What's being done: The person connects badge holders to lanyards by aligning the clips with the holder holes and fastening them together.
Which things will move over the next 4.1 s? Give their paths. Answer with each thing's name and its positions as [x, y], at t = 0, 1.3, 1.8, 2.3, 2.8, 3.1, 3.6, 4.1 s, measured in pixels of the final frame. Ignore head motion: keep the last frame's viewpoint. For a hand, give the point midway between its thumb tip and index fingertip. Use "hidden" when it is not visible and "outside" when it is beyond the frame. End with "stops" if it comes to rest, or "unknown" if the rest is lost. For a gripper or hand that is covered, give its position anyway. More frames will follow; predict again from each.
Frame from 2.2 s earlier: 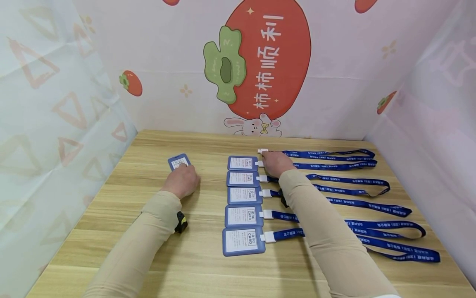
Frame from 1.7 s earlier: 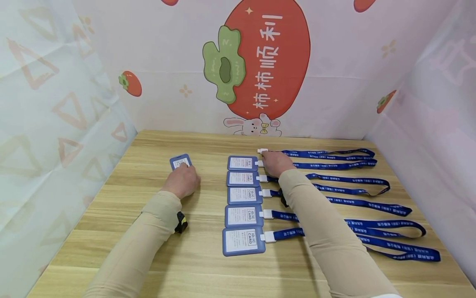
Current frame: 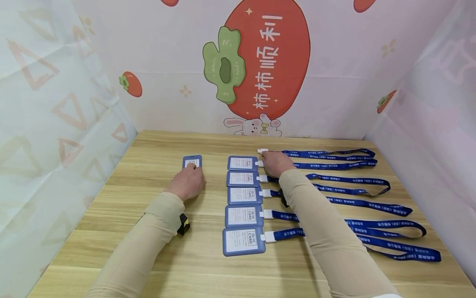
blue badge holder with white card: [192, 165] [194, 165] [195, 166] [196, 166] [201, 164] [204, 163] [205, 161] [206, 158]

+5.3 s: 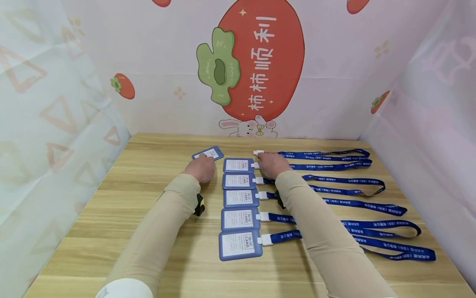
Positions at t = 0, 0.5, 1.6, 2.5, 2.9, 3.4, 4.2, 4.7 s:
blue badge holder with white card: [208, 155] [212, 153] [226, 152] [231, 152] stops
left hand: [206, 165] [209, 163] [223, 158] [228, 161] stops
right hand: [255, 158] [255, 158] [255, 158] [252, 159] [251, 159] [247, 157] stops

